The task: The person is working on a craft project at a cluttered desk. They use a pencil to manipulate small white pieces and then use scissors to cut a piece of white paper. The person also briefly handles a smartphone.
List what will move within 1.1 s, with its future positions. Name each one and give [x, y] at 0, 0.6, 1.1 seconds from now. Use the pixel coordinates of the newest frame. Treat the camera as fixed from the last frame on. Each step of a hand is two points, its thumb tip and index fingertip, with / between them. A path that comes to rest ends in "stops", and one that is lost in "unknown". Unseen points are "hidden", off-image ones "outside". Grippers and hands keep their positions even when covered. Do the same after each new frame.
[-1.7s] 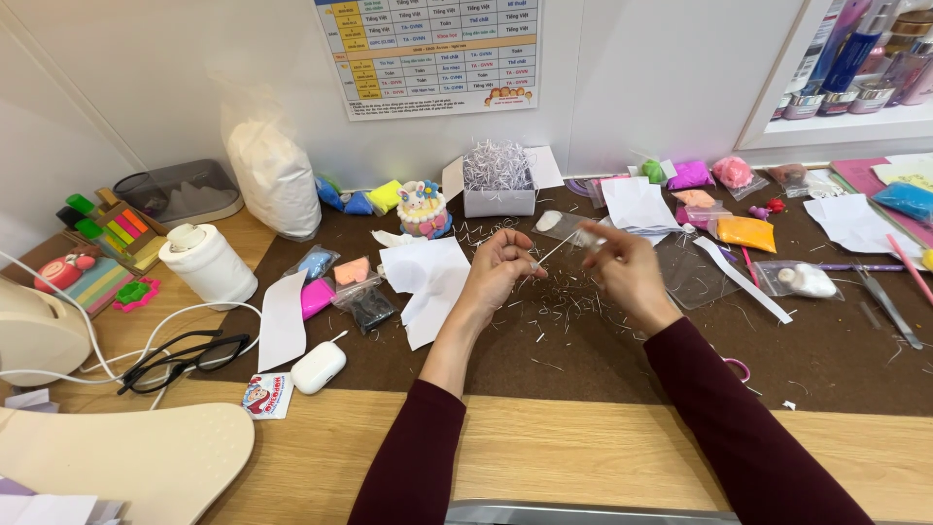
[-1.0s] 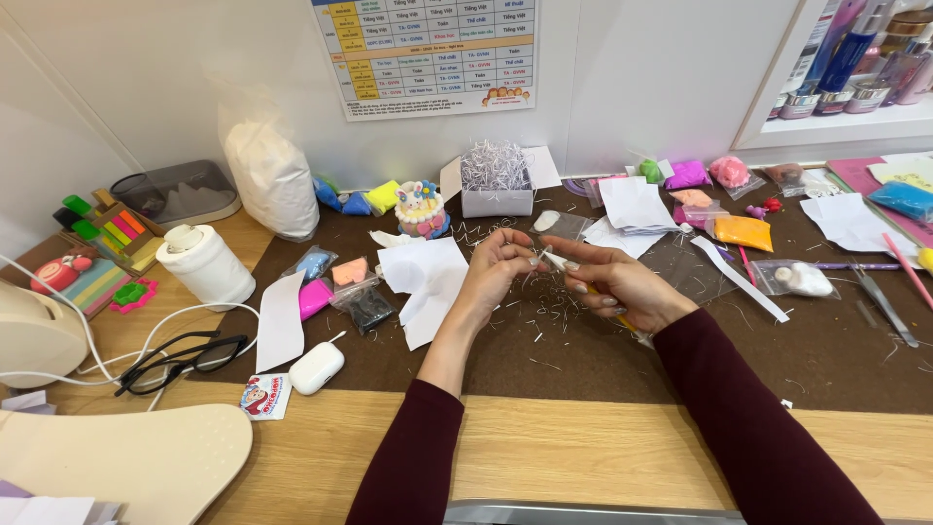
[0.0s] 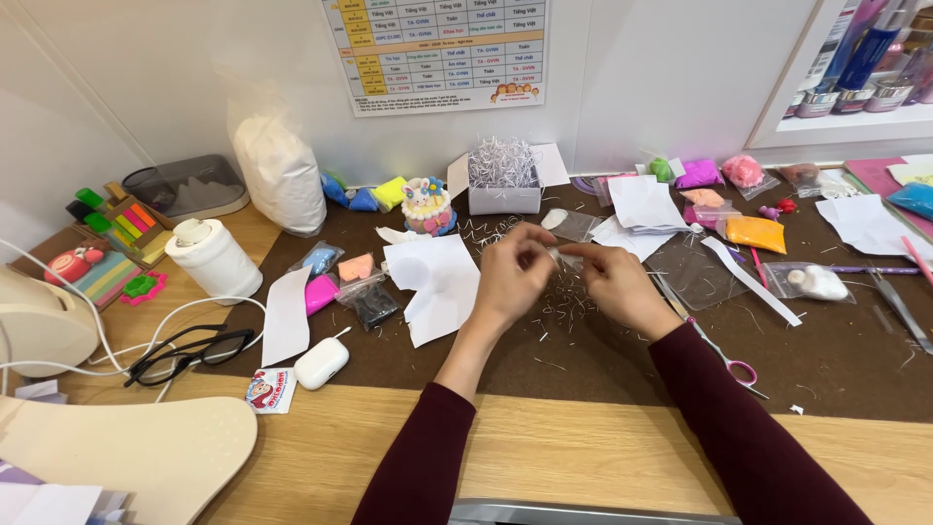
left hand: [552, 258]/[556, 244] [547, 261]/[555, 263] [540, 259]/[550, 264]
right hand: [583, 270]/[559, 252] [577, 262]/[547, 237] [584, 272]/[556, 242]

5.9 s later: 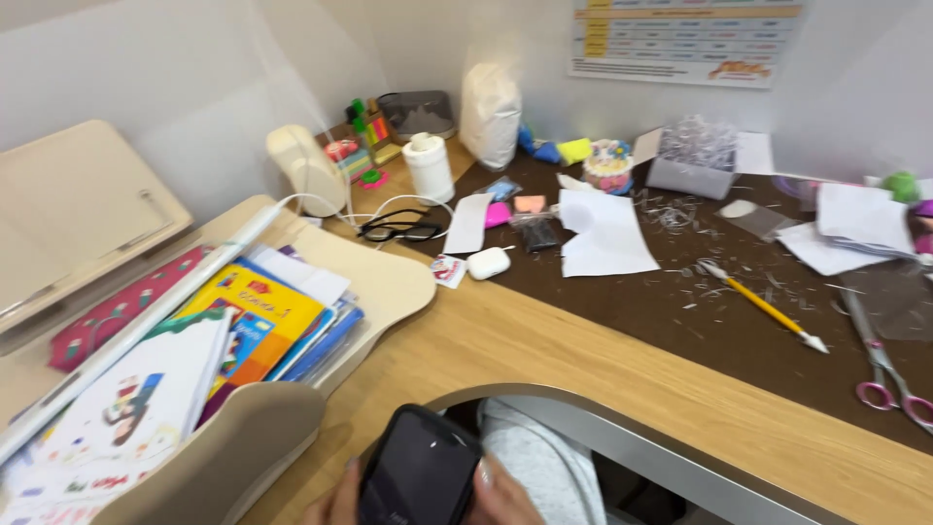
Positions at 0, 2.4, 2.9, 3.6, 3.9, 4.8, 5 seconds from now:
yellow pencil with white ends: [761, 305] [761, 305] [761, 305] [864, 259] [882, 268] [852, 281] [849, 284]

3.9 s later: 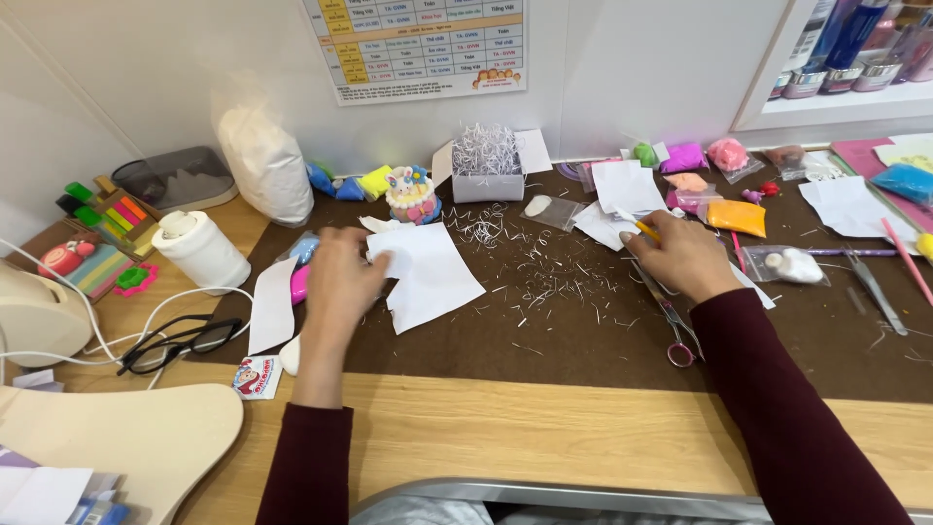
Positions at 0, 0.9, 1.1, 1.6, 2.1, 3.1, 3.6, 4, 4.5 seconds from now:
yellow pencil with white ends: [650, 232] [633, 250] [631, 253] [626, 254] [622, 256] [573, 261] [559, 246] stops
pink-handled scissors: [669, 315] [669, 315] [669, 315] [669, 315] [669, 315] [669, 315] [669, 315] [675, 320] [688, 322]
large notched white paper sheet: [426, 274] [426, 274] [426, 274] [426, 274] [426, 274] [417, 242] [444, 236] [469, 249] [466, 248]
left hand: [386, 261]/[367, 241] [358, 277]/[346, 277] [358, 279]/[348, 280] [349, 278]/[347, 283] [329, 270]/[326, 278] [376, 234]/[374, 245] [398, 231]/[397, 243] [426, 240]/[424, 252] [422, 240]/[420, 253]
right hand: [633, 238]/[644, 226] [614, 254]/[624, 242] [613, 257]/[622, 245] [614, 260]/[621, 249] [611, 259]/[614, 249] [610, 265]/[588, 218] [690, 345]/[728, 356] [692, 360]/[738, 375] [732, 359]/[747, 364]

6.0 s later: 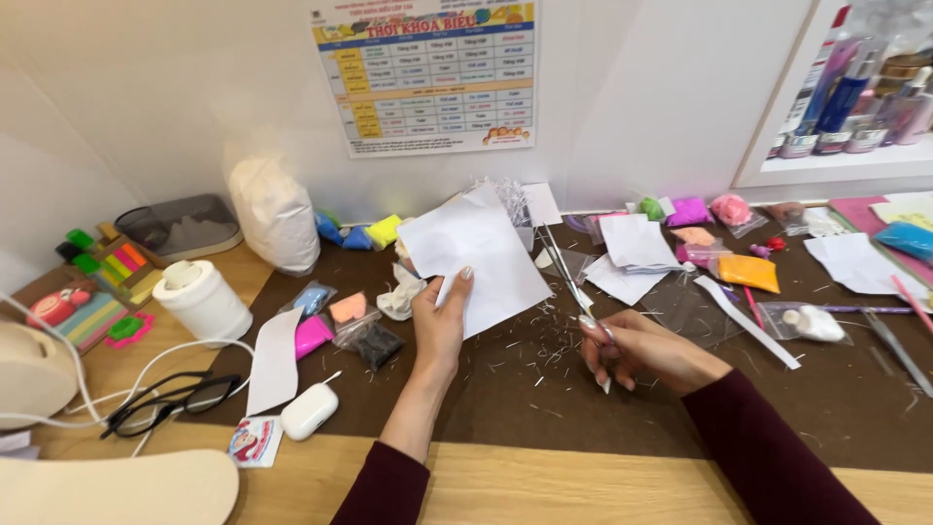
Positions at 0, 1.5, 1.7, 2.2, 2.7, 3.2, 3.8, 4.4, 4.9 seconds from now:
pink-handled scissors: [579, 296] [559, 310] [558, 309] [559, 312] [562, 303] [559, 300] [560, 310] [565, 301] [565, 297]
large notched white paper sheet: [475, 260] [470, 258] [470, 257] [470, 259] [492, 269] [485, 263] [486, 264] [502, 268] [501, 268]
left hand: [471, 268]/[474, 285] [461, 269]/[464, 290] [464, 267]/[465, 288] [461, 269]/[464, 287] [491, 268]/[487, 290] [482, 268]/[479, 288] [481, 268]/[479, 289] [497, 275]/[493, 292] [501, 270]/[497, 288]
right hand: [579, 326]/[587, 364] [562, 344]/[582, 380] [561, 346]/[581, 381] [565, 351]/[584, 382] [564, 339]/[579, 375] [564, 338]/[579, 374] [559, 342]/[577, 373] [558, 334]/[571, 368] [561, 331]/[576, 360]

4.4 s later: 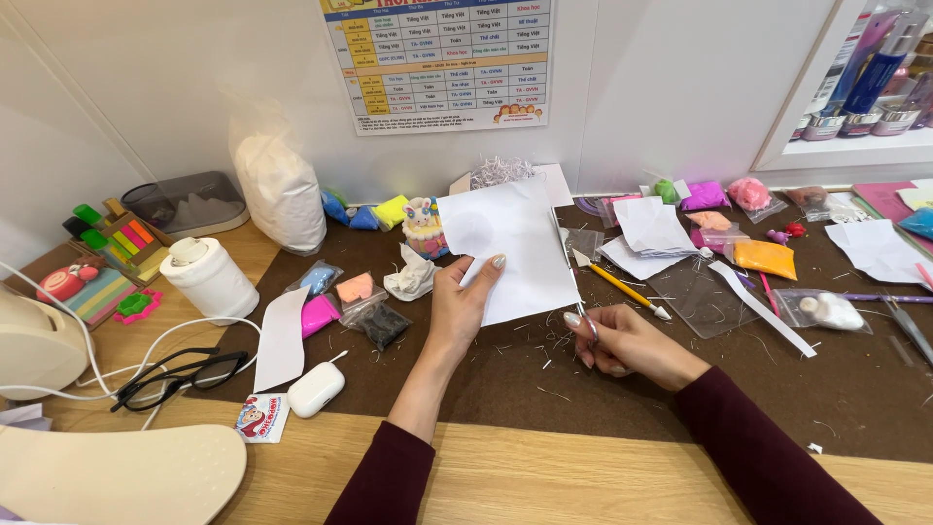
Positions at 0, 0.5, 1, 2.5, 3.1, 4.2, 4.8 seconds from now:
large notched white paper sheet: [510, 249] [510, 249] [522, 256] [467, 231] [478, 237] [496, 243] [511, 246]
left hand: [505, 256]/[501, 273] [509, 250]/[505, 269] [510, 264]/[506, 279] [464, 239]/[467, 256] [472, 244]/[469, 270] [492, 245]/[488, 265] [509, 251]/[504, 265]

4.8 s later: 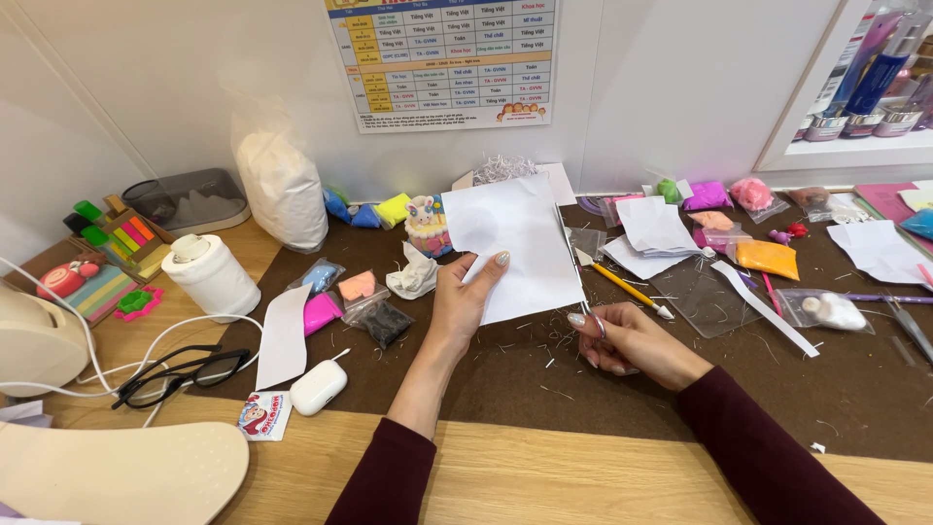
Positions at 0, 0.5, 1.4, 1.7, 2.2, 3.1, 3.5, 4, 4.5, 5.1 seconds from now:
pink-handled scissors: [577, 280] [575, 275] [588, 268] [589, 263] [599, 264] [564, 294] [563, 295] [565, 301] [569, 287] [578, 279]
large notched white paper sheet: [515, 246] [511, 248] [532, 262] [537, 264] [547, 271] [473, 237] [474, 238] [476, 238] [495, 248] [514, 255]
left hand: [512, 251]/[507, 265] [505, 253]/[501, 268] [529, 263]/[525, 278] [535, 267]/[529, 285] [543, 277]/[535, 295] [469, 248]/[466, 264] [469, 251]/[466, 269] [471, 250]/[468, 268] [487, 260]/[482, 276] [511, 264]/[504, 281]
right hand: [572, 320]/[587, 349] [573, 317]/[587, 346] [579, 315]/[585, 338] [586, 313]/[587, 338] [593, 299]/[590, 327] [572, 330]/[587, 371] [570, 332]/[586, 372] [569, 340]/[588, 371] [571, 328]/[587, 361] [570, 320]/[587, 353]

